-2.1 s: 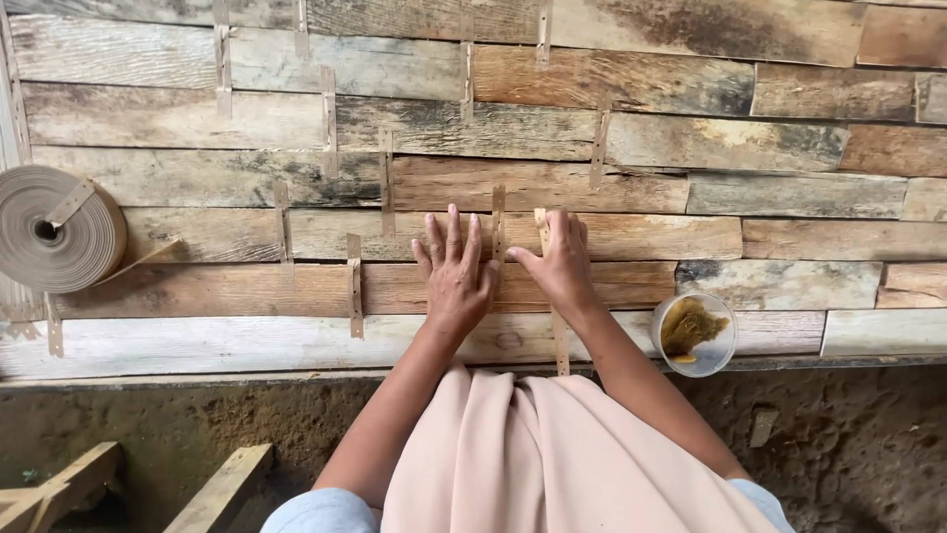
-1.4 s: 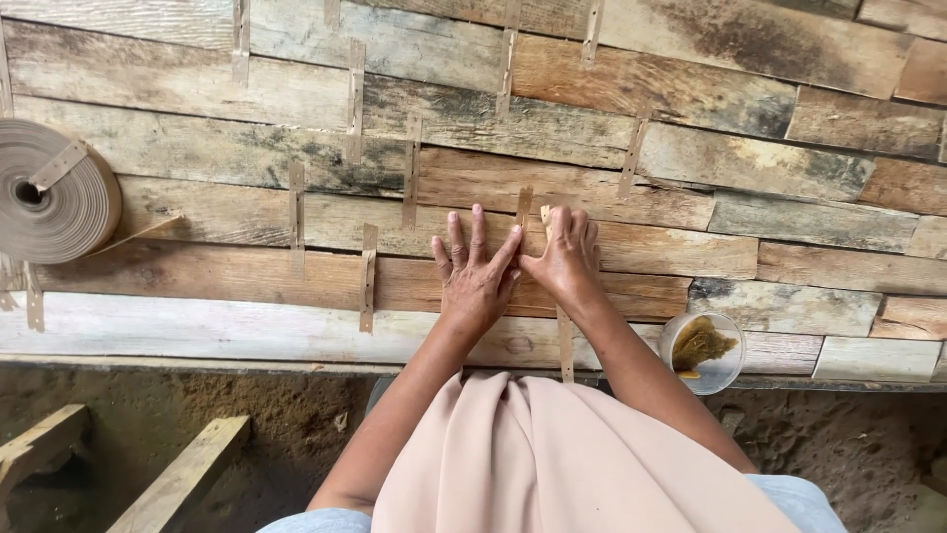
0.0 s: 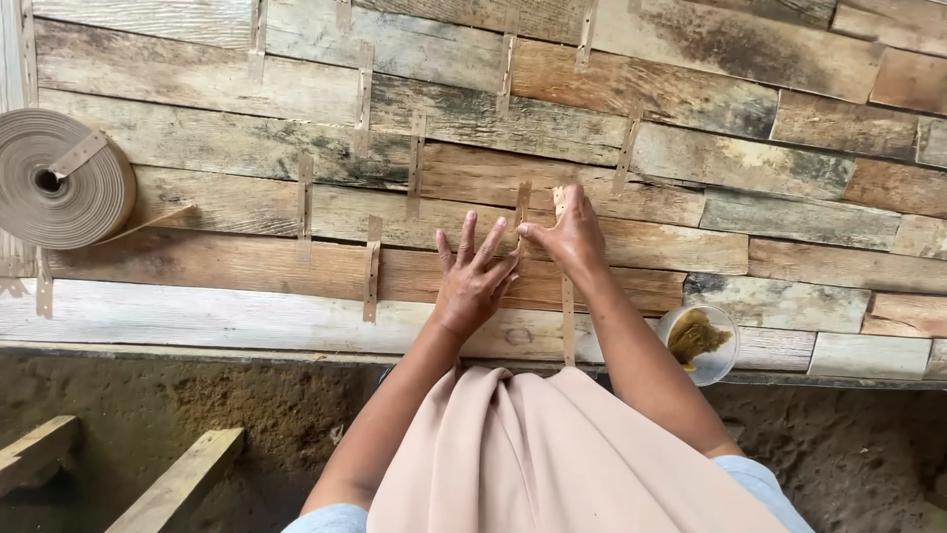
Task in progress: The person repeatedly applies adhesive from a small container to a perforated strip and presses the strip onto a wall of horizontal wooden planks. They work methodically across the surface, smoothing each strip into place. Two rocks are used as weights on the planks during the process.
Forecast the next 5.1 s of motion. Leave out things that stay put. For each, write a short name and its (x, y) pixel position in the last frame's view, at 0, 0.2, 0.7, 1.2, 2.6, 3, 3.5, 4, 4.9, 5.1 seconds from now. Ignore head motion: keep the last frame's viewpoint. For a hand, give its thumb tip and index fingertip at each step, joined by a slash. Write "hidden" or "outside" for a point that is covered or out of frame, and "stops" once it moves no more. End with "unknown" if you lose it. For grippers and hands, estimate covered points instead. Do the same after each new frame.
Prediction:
perforated brown paper tape strip: (568, 296) (567, 296) (579, 300) (566, 271) (721, 347) (719, 340) (738, 329) (789, 444) (624, 362) (577, 347)
left hand: (516, 274)/(520, 256) (515, 275)/(515, 261) (510, 238)/(524, 213) (565, 197)/(572, 157) (666, 375)/(667, 389) (672, 365)/(664, 385) (682, 360)/(675, 383) (769, 464)/(754, 499) (488, 292)/(494, 273) (485, 282)/(493, 272)
right hand: (517, 232)/(561, 204) (517, 229)/(561, 204) (557, 233)/(570, 222) (566, 275)/(569, 271) (793, 313)/(779, 310) (855, 325)/(890, 321) (675, 386)/(679, 337) (663, 383)/(678, 321) (629, 262)/(615, 256) (569, 257)/(556, 256)

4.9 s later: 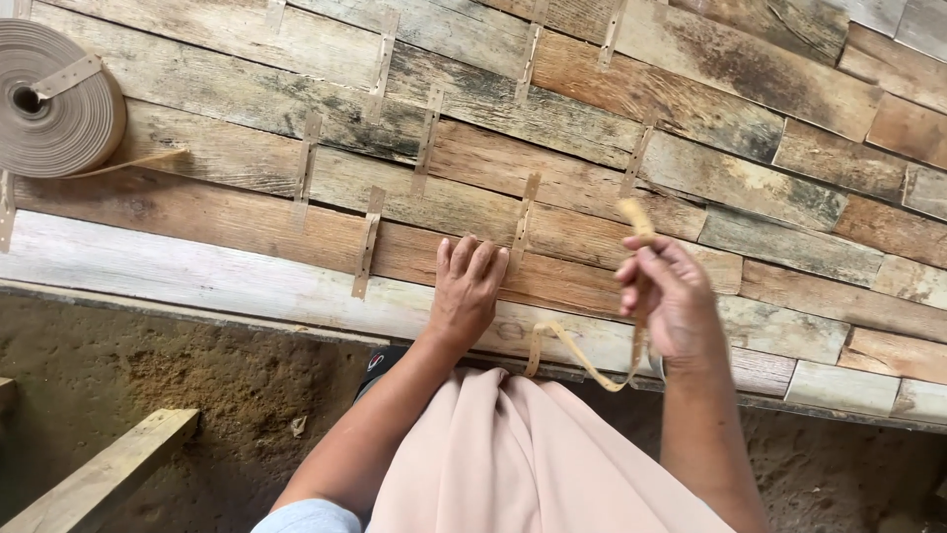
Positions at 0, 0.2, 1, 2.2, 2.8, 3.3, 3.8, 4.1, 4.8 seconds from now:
perforated brown paper tape strip: (633, 355) (587, 336) (504, 324) (501, 324) (493, 333) (573, 265) (513, 284) (510, 290) (532, 281)
left hand: (494, 276)/(505, 256) (493, 265)/(502, 256) (497, 248)/(540, 211) (524, 252)/(533, 215) (521, 253)/(533, 215) (521, 258)/(532, 209) (509, 271)/(522, 198) (512, 271)/(522, 196) (528, 240)/(539, 193)
right hand: (649, 253)/(635, 247) (588, 244)/(573, 242) (516, 255)/(506, 261) (504, 264)/(496, 273) (513, 275)/(511, 282) (608, 219)/(600, 228) (517, 203)/(565, 199) (513, 228)/(563, 201) (510, 274)/(552, 247)

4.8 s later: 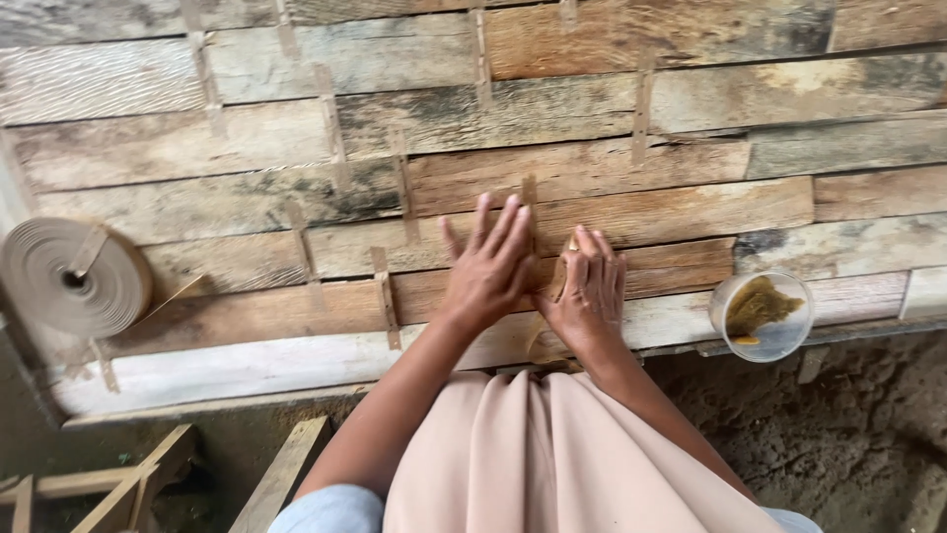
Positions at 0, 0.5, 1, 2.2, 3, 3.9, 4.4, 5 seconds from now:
perforated brown paper tape strip: (550, 296) (543, 310) (595, 343) (683, 367) (820, 353) (726, 360) (811, 481) (503, 412)
left hand: (532, 262)/(528, 211) (592, 197)/(585, 149) (531, 198)/(531, 150) (585, 194)/(576, 150) (732, 387)/(734, 395) (753, 354)/(749, 376) (795, 500)/outside (430, 415)/(443, 386)
right hand: (528, 292)/(561, 258) (528, 284)/(566, 264) (624, 299)/(622, 286) (702, 329)/(694, 307) (942, 330)/(941, 307) (733, 364)/(745, 306) (726, 365)/(737, 303) (496, 374)/(474, 361)

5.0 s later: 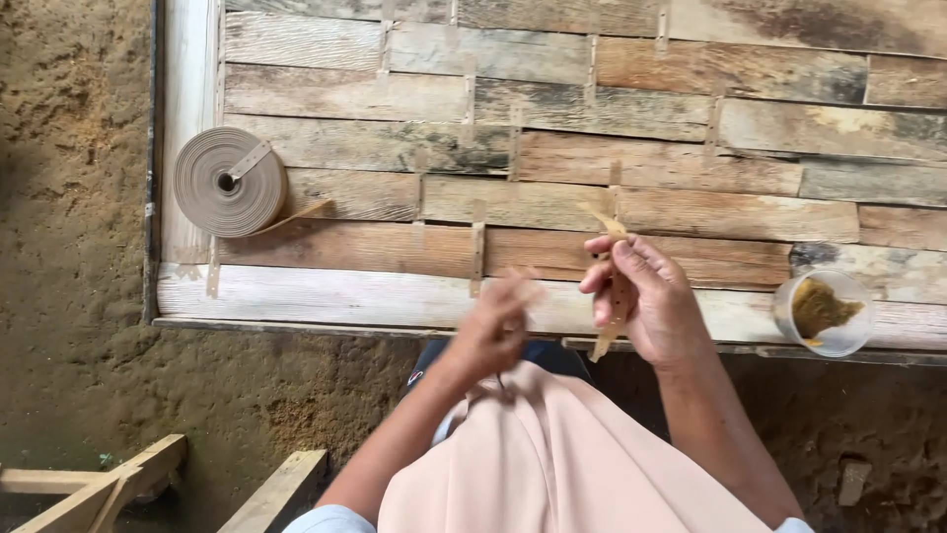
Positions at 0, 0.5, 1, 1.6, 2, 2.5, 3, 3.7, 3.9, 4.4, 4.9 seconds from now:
perforated brown paper tape strip: (616, 289) (490, 270) (484, 256) (483, 290) (483, 295) (483, 290) (479, 314) (480, 314) (476, 313) (516, 245) (511, 285)
left hand: (523, 326)/(545, 290) (460, 256)/(473, 214) (462, 258)/(467, 202) (461, 256)/(486, 216) (463, 255)/(489, 220) (465, 255)/(491, 221) (484, 252)/(490, 219) (487, 286)/(491, 218) (485, 285)/(490, 218) (481, 286)/(481, 208) (483, 288)/(474, 205)
right hand: (618, 245)/(594, 243) (487, 260)/(475, 266) (486, 233)/(474, 240) (482, 259)/(472, 269) (481, 263)/(473, 273) (482, 292)/(472, 307) (477, 295)/(467, 312) (476, 296)/(467, 313) (479, 293)/(473, 312) (478, 244)/(519, 235) (474, 187)/(532, 178)

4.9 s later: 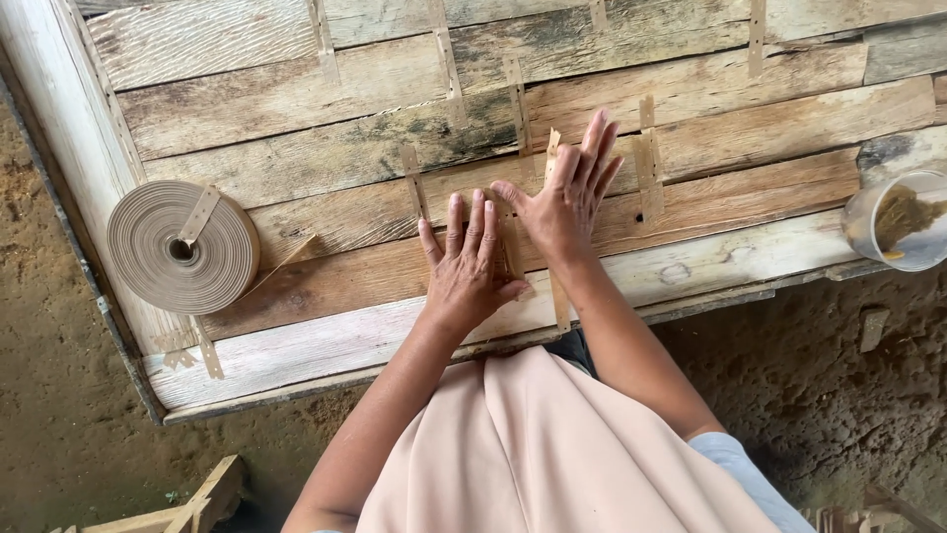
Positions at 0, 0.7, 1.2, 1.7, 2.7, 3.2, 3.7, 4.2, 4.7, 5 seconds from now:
perforated brown paper tape strip: (559, 289) (556, 257) (595, 310) (930, 260) outside outside outside outside outside outside
small clear plastic container with yellow sponge: (901, 219) (901, 219) (901, 219) (901, 219) outside outside outside outside outside outside
left hand: (523, 293)/(491, 205) (524, 307)/(502, 204) (521, 267)/(505, 209) (795, 305)/(789, 315) (889, 234)/(877, 259) outside outside outside outside outside
right hand: (487, 184)/(552, 153) (510, 282)/(557, 234) (585, 291)/(598, 283) outside (937, 256)/outside outside outside outside outside outside

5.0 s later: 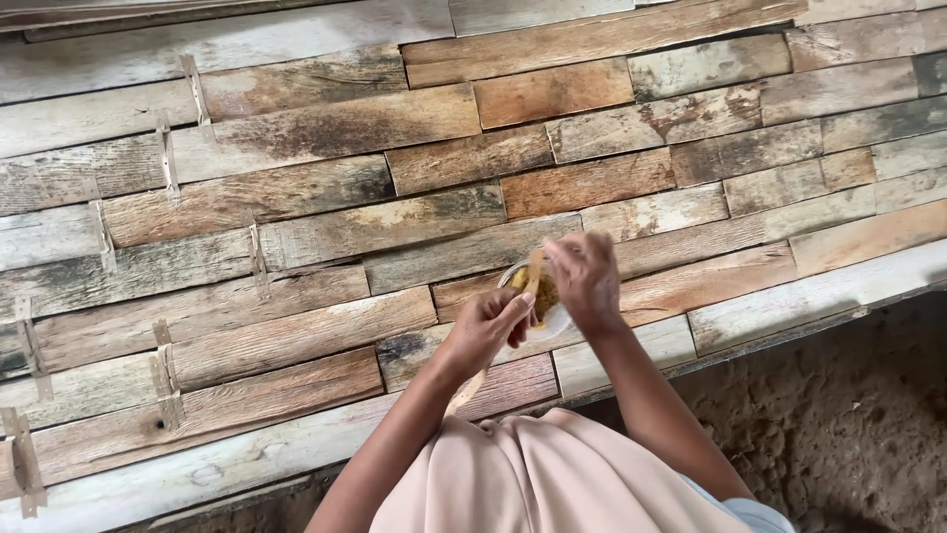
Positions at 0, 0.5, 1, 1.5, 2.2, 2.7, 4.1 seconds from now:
perforated brown paper tape strip: (530, 284) (529, 300) (530, 307) (576, 251) (555, 264) (423, 289) (456, 98)
left hand: (533, 296)/(530, 327) (525, 328)/(529, 347) (542, 354)/(546, 372) (533, 331)/(535, 350) (520, 298)/(526, 327) (419, 337)/(457, 364) outside
right hand: (555, 253)/(551, 242) (555, 247)/(560, 225) (546, 271)/(542, 283) (585, 242)/(615, 240) (551, 325)/(521, 276) (545, 327)/(523, 272) outside

